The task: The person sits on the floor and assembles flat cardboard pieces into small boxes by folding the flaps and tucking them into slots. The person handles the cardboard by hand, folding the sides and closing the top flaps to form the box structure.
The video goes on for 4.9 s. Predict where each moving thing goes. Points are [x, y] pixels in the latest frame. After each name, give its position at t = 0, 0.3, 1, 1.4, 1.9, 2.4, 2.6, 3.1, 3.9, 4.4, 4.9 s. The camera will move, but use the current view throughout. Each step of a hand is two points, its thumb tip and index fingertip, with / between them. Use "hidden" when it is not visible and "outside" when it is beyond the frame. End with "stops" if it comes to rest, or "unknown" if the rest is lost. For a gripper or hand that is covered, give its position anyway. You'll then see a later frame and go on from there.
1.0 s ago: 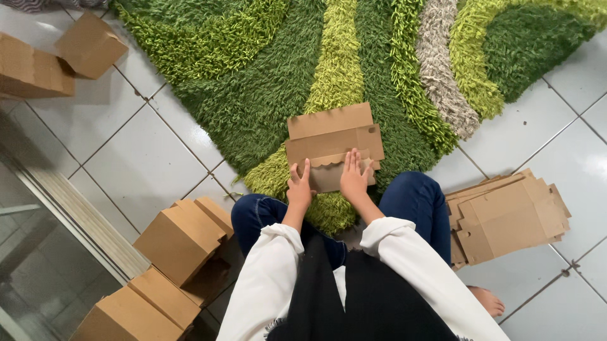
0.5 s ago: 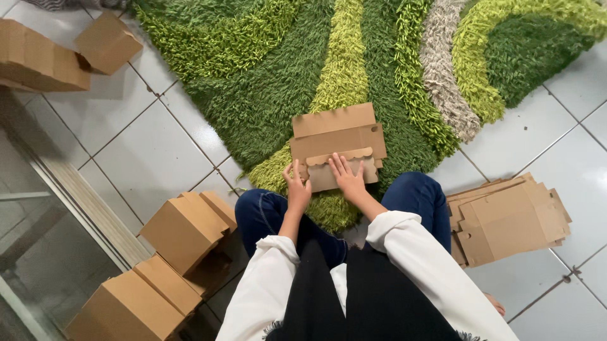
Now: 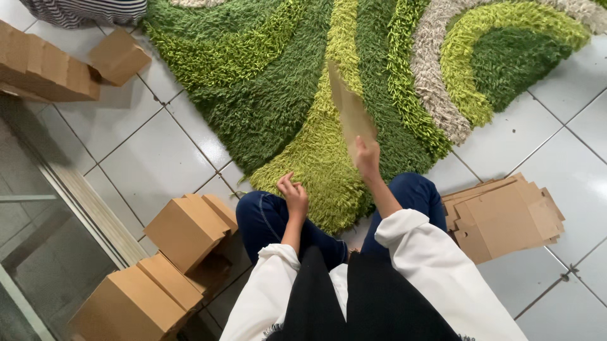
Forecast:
flat brown cardboard box blank with scalloped flap: [352, 114] [356, 128] [353, 151] [348, 119] [333, 157] [334, 156] [334, 156] [333, 157] [334, 156] [335, 160] [334, 162]
left hand: [298, 188]/[293, 172] [300, 188]/[297, 174] [306, 190]/[309, 181] [304, 188]/[308, 178] [303, 191]/[308, 178] [329, 202]/[319, 177] [333, 205]/[319, 179] [337, 205]/[319, 181] [337, 205]/[319, 178] [325, 203]/[321, 179] [320, 208]/[317, 185]
right hand: [360, 140]/[357, 133] [364, 158]/[366, 154] [359, 172]/[364, 166] [363, 146]/[356, 131] [349, 200]/[328, 175] [333, 185]/[330, 170] [327, 174]/[315, 160] [332, 147]/[328, 131] [391, 163]/[400, 142] [402, 175]/[420, 174] [360, 210]/[369, 206]

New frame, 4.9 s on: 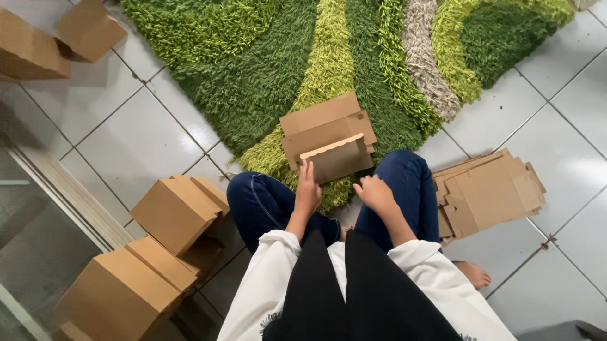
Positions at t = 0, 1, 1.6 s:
right hand: [354, 186]/[363, 183] [344, 172]/[342, 146] [335, 181]/[320, 153]

